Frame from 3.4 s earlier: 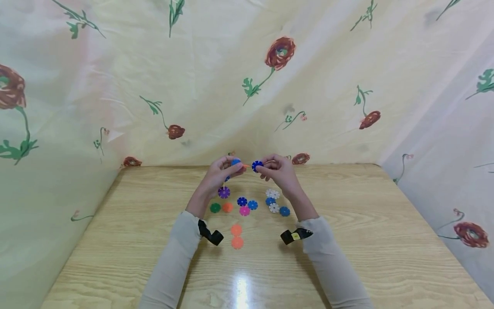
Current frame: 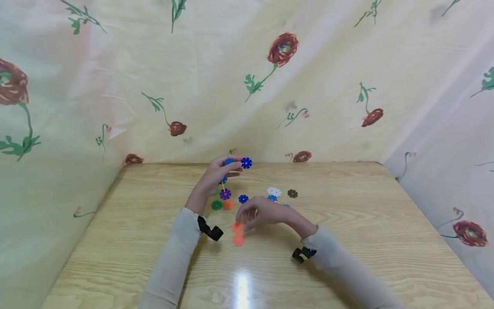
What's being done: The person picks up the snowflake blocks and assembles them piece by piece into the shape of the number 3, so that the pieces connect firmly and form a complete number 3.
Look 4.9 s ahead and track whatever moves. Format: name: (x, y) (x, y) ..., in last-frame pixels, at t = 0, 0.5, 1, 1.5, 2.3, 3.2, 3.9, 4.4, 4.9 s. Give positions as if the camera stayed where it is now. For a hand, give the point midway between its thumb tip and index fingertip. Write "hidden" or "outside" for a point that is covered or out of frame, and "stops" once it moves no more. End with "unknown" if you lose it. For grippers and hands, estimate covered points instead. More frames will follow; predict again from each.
chain of linked snowflake blocks: (224, 180) (224, 180) (225, 181) (227, 182) (230, 184) (231, 185) (235, 189) (229, 186) (225, 184)
orange snowflake block: (239, 240) (240, 236) (252, 221) (256, 178) (258, 166) (259, 165) (254, 164) (250, 163) (246, 161)
right hand: (248, 226) (246, 240) (258, 222) (262, 178) (265, 164) (266, 164) (262, 165) (260, 176) (249, 218)

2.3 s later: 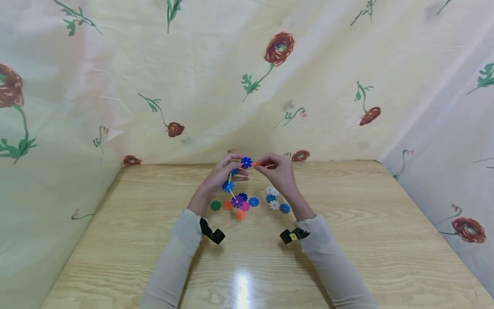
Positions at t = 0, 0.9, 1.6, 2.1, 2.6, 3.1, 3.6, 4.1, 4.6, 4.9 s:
dark blue snowflake block: (246, 162) (248, 163) (244, 164) (239, 162) (235, 160) (233, 159) (234, 161) (237, 162) stops
orange snowflake block: (256, 166) (257, 164) (252, 164) (248, 163) (244, 161) (243, 161) (244, 161) (247, 163) stops
orange snowflake block: (240, 215) (240, 215) (240, 215) (240, 215) (240, 215) (240, 211) (248, 190) (254, 162) stops
right hand: (263, 164) (264, 163) (260, 164) (258, 176) (248, 218) (252, 219) (260, 190) (266, 162) stops

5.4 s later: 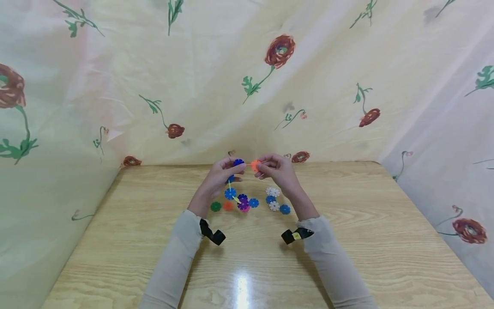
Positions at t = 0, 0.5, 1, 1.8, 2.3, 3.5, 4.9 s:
chain of linked snowflake blocks: (230, 191) (230, 193) (230, 193) (237, 198) (231, 203) (226, 195) (227, 194)
dark blue snowflake block: (239, 163) (241, 169) (241, 168) (243, 174) (240, 187) (231, 179) (231, 179)
orange snowflake block: (248, 164) (250, 171) (249, 171) (251, 175) hidden (236, 172) hidden
orange snowflake block: (255, 166) (257, 171) (255, 171) (258, 175) (253, 182) (243, 169) (243, 169)
light blue snowflake block: (254, 203) (254, 203) (254, 203) (254, 203) (254, 203) (254, 202) (253, 170)
left hand: (252, 164) (255, 170) (255, 171) (262, 176) (259, 181) (249, 168) (248, 168)
right hand: (265, 163) (267, 167) (266, 168) (268, 172) (262, 179) (261, 204) (262, 170)

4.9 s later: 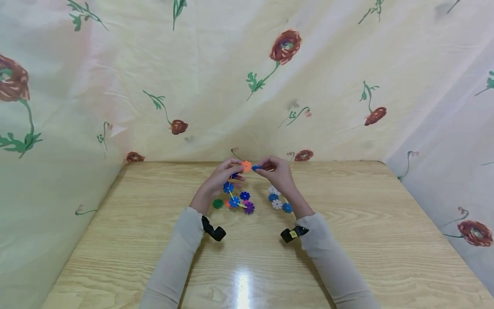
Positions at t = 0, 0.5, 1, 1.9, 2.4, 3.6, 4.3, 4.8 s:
right hand: (265, 168) (265, 169) (264, 170) (263, 169) (264, 170) (262, 173) (269, 179) (286, 201)

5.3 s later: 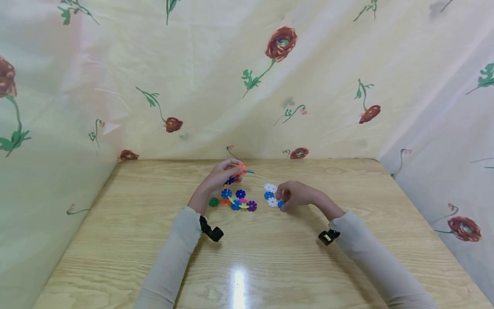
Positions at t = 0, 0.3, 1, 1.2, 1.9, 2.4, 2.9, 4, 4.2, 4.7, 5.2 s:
light blue snowflake block: (281, 204) (281, 203) (273, 177) (261, 171) (258, 169) (255, 169) (254, 171) (251, 171) stops
white snowflake block: (272, 202) (272, 202) (272, 202) (272, 202) (272, 202) (272, 202) (272, 202) (272, 202) (272, 202) (272, 202) (268, 187)
right hand: (288, 206) (288, 205) (278, 177) (271, 169) (268, 169) (265, 168) (263, 168) (263, 172) (268, 183) (280, 203) (274, 188)

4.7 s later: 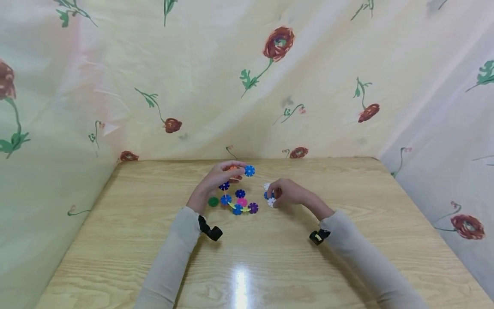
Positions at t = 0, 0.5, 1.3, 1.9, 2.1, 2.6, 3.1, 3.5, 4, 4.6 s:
white snowflake block: (272, 202) (267, 187) (259, 168) stops
right hand: (279, 203) (274, 187) (266, 167) (264, 169) (264, 170) (263, 170) (263, 169) (263, 169) (275, 188) (277, 196)

